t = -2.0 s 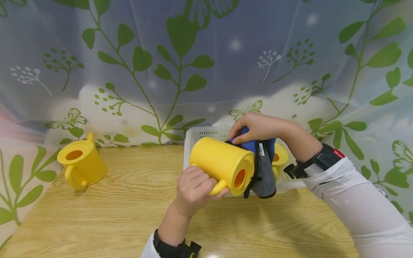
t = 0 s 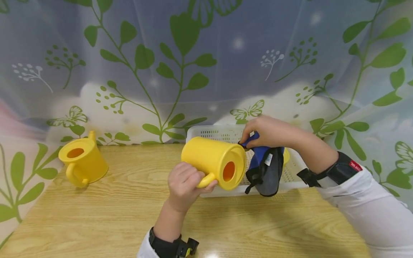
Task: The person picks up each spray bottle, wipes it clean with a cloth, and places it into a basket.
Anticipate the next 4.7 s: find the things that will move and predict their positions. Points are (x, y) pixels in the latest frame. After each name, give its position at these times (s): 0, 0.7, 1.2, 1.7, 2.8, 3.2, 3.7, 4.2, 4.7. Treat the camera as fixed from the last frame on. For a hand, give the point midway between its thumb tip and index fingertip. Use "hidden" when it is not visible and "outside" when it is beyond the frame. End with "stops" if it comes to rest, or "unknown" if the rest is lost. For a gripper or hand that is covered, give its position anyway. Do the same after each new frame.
yellow watering can: (213, 162) (208, 157) (211, 154) (214, 154) (226, 152) (227, 149) (236, 150) (239, 156) (238, 159)
blue and gray cloth: (265, 165) (276, 158) (306, 147) (344, 153) (309, 181) (309, 181) (307, 180) (303, 180) (302, 181)
left hand: (209, 178) (202, 171) (202, 163) (203, 157) (215, 149) (228, 152) (240, 158) (245, 163) (246, 173)
right hand: (242, 146) (259, 132) (293, 114) (334, 115) (310, 155) (308, 155) (303, 154) (298, 156) (295, 157)

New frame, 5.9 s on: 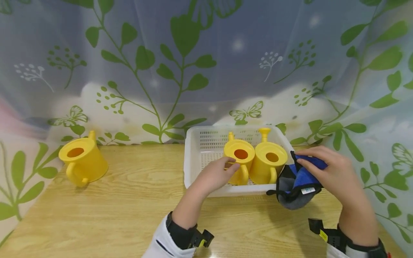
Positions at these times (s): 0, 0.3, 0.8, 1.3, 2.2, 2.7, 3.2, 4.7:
yellow watering can: (84, 161) (84, 161) (84, 161) (84, 161) (84, 160) (84, 159) (84, 160) (102, 132)
left hand: (236, 160) (208, 147) (141, 145) (80, 156) (76, 165) (82, 168) (84, 168) (90, 146)

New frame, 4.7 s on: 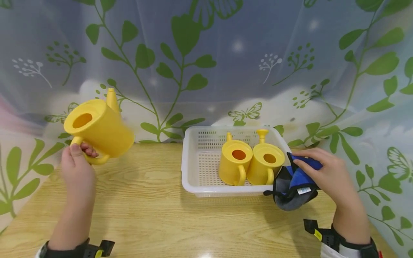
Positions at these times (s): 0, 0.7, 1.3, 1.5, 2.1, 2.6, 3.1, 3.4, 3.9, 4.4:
yellow watering can: (100, 130) (177, 134) (209, 141) (213, 143) (215, 145) (219, 150) (216, 149) (214, 146) (213, 146) (216, 150)
blue and gray cloth: (296, 182) (296, 182) (296, 182) (296, 182) (307, 161) (250, 172) (245, 168) (245, 175) (252, 180) (247, 170)
left hand: (87, 143) (155, 143) (188, 147) (191, 148) (191, 149) (198, 151) (200, 152) (196, 151) (193, 150) (199, 152)
right hand: (290, 158) (290, 158) (289, 158) (290, 157) (306, 132) (227, 149) (212, 149) (212, 159) (216, 173) (217, 148)

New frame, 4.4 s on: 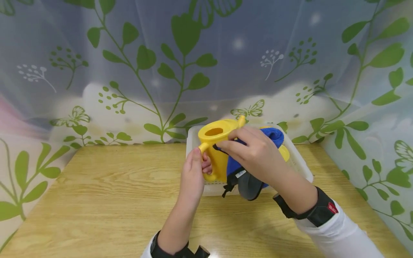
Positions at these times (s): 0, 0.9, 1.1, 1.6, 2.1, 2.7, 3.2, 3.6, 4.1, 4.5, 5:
yellow watering can: (219, 149) (215, 145) (216, 146) (217, 149) (219, 153) (218, 150) (220, 154) (222, 156) (219, 154) (220, 154) (224, 158)
blue and gray cloth: (250, 168) (252, 181) (254, 182) (251, 170) (253, 167) (258, 184) (256, 171) (257, 166) (258, 181) (262, 186) (261, 170)
left hand: (202, 152) (195, 149) (195, 149) (197, 150) (199, 151) (194, 150) (198, 152) (199, 152) (194, 151) (194, 151) (199, 153)
right hand: (220, 147) (223, 170) (223, 174) (222, 153) (225, 146) (228, 177) (231, 153) (232, 141) (233, 167) (237, 175) (239, 148)

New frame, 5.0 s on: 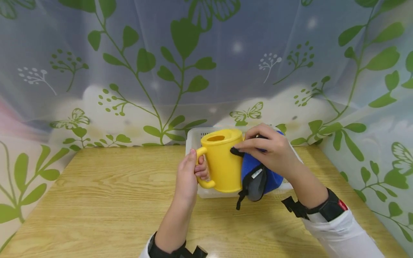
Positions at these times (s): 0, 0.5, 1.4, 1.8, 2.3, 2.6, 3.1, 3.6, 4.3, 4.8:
yellow watering can: (223, 159) (220, 158) (216, 154) (219, 158) (223, 160) (222, 158) (216, 155) (218, 156) (222, 158) (216, 154)
blue and gray cloth: (260, 171) (260, 172) (259, 184) (259, 170) (259, 165) (261, 171) (262, 187) (260, 184) (260, 164) (258, 176)
left hand: (198, 155) (192, 153) (187, 151) (191, 153) (194, 154) (191, 154) (186, 152) (187, 152) (191, 154) (182, 152)
right hand: (238, 149) (237, 149) (238, 167) (238, 144) (240, 136) (242, 147) (243, 170) (242, 161) (241, 133) (240, 147)

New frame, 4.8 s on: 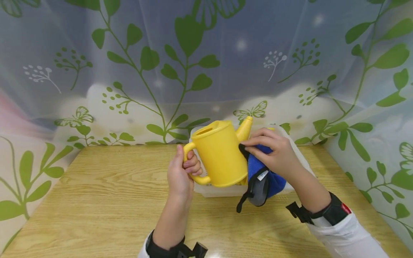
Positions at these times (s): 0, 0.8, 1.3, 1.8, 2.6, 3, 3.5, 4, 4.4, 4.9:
yellow watering can: (219, 153) (224, 156) (225, 156) (219, 153) (222, 154) (226, 159) (227, 160) (219, 154) (222, 155) (225, 158)
blue and gray cloth: (263, 176) (264, 172) (265, 166) (262, 179) (263, 178) (265, 167) (269, 161) (262, 178) (264, 174) (267, 159)
left hand: (186, 151) (191, 153) (191, 153) (184, 152) (187, 153) (194, 156) (194, 157) (186, 154) (188, 155) (193, 157)
right hand: (244, 147) (245, 140) (244, 133) (243, 150) (245, 147) (249, 134) (258, 126) (244, 148) (248, 144) (256, 124)

